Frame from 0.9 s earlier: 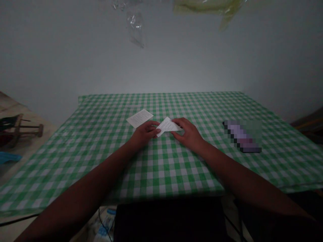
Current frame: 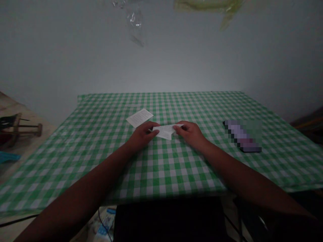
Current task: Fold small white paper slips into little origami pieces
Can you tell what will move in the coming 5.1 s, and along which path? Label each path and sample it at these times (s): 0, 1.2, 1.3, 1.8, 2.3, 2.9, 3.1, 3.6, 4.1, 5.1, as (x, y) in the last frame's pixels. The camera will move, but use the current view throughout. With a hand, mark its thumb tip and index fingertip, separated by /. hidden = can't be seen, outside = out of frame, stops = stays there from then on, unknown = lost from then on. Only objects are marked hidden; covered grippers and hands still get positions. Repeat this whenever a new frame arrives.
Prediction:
left hand: (159, 132)/(160, 127) (159, 134)/(156, 139) (158, 134)/(155, 139) (156, 137)/(162, 134) (160, 143)/(162, 136) (159, 144)/(163, 136) (160, 145)/(163, 136) (157, 135)/(157, 127) (160, 139)/(159, 121) (162, 139)/(165, 136)
right hand: (174, 127)/(174, 130) (166, 151)/(163, 146) (167, 147)/(165, 145) (176, 143)/(172, 143) (170, 150)/(170, 145) (170, 148)/(168, 144) (168, 149)/(167, 145) (170, 148)/(166, 144) stops

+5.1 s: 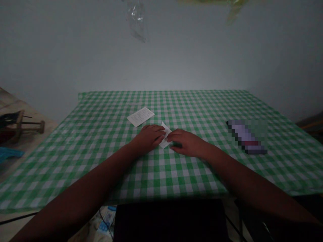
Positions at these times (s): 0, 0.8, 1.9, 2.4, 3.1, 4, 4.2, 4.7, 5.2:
left hand: (163, 138)/(167, 135) (164, 144)/(167, 136) (156, 136)/(162, 123) (160, 143)/(163, 138) (165, 144)/(165, 144) (164, 141)/(166, 135) (164, 141)/(167, 136) (163, 140)/(165, 136) (165, 143)/(166, 139)
right hand: (172, 148)/(166, 143) (172, 148)/(170, 148) (172, 149)/(169, 144) (172, 144)/(172, 146) (173, 135)/(174, 137) (170, 133)/(174, 127) (171, 132)/(174, 129) (170, 152)/(170, 139) (171, 153)/(171, 141)

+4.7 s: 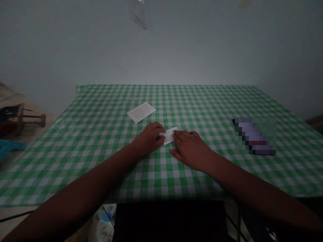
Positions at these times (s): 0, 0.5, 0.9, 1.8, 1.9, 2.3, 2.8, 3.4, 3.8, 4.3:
folded white paper slip: (169, 136) (170, 137) (170, 136) (170, 138) (171, 141) (172, 142) (172, 143) (170, 140) (170, 137) (172, 152)
left hand: (164, 138)/(166, 134) (166, 141)/(167, 136) (169, 144)/(168, 138) (170, 136)/(167, 128) (172, 138)/(168, 131) (171, 136)/(166, 137) (171, 137)/(166, 137) (167, 130)/(165, 133) (166, 128)/(163, 131) (173, 136)/(171, 139)
right hand: (171, 150)/(171, 137) (173, 152)/(172, 139) (177, 142)/(176, 143) (173, 135)/(173, 129) (174, 134)/(174, 131) (174, 133)/(175, 134) (174, 133)/(175, 134) (177, 129)/(177, 129) (177, 126)/(175, 128) (169, 140)/(172, 146)

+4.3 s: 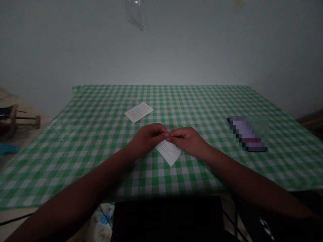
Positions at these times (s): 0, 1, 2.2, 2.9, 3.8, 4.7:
folded white paper slip: (169, 151) (165, 133) (163, 125) (169, 129) (170, 130) (166, 133)
left hand: (170, 135)/(168, 138) (158, 124)/(159, 124) (157, 123)/(156, 126) (168, 135)/(164, 121) (168, 141)/(165, 121) (158, 131)/(158, 117)
right hand: (166, 138)/(169, 145) (172, 128)/(172, 131) (182, 122)/(178, 124) (172, 127)/(175, 122) (172, 126)/(174, 123) (172, 133)/(173, 127)

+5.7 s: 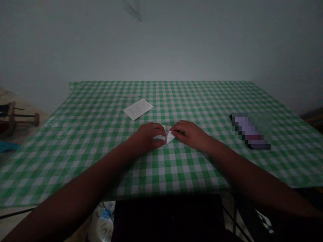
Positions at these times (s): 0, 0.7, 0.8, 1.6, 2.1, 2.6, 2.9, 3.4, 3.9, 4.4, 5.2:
folded white paper slip: (168, 134) (168, 133) (168, 133) (165, 130) (163, 131) (163, 131) (163, 131) stops
left hand: (164, 143)/(167, 139) (168, 143)/(165, 138) (167, 143)/(166, 138) (164, 140)/(165, 134) (162, 141)/(162, 131) (162, 141)/(163, 130) (163, 141)/(165, 130) (163, 138)/(163, 128) (163, 138)/(163, 128) (163, 139)/(163, 129) (160, 135)/(163, 128)
right hand: (172, 133)/(170, 136) (171, 133)/(171, 135) (171, 133)/(171, 134) (169, 143)/(163, 138) (169, 145)/(164, 137) (169, 145)/(164, 137) (169, 145)/(163, 137) (171, 140)/(167, 135) (171, 143)/(165, 137) (174, 137)/(172, 131) (170, 132)/(170, 132)

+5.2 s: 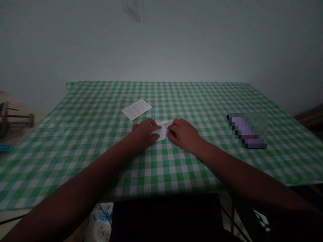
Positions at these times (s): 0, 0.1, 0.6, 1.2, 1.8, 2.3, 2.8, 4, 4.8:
folded white paper slip: (163, 129) (163, 129) (163, 128) (164, 128) (161, 135) (163, 135) (163, 135) (164, 130) (166, 128)
left hand: (158, 136)/(162, 129) (158, 136)/(161, 129) (161, 136)/(161, 129) (163, 138)/(161, 129) (151, 145)/(161, 135) (153, 144)/(159, 144) (161, 137)/(163, 132) (158, 136)/(163, 135) (161, 138)/(164, 133)
right hand: (169, 132)/(169, 132) (168, 133)/(169, 132) (168, 138)/(168, 130) (180, 131)/(176, 128) (168, 140)/(166, 137) (165, 143)/(167, 136) (167, 141)/(166, 136) (168, 141)/(164, 135) (171, 140)/(165, 139)

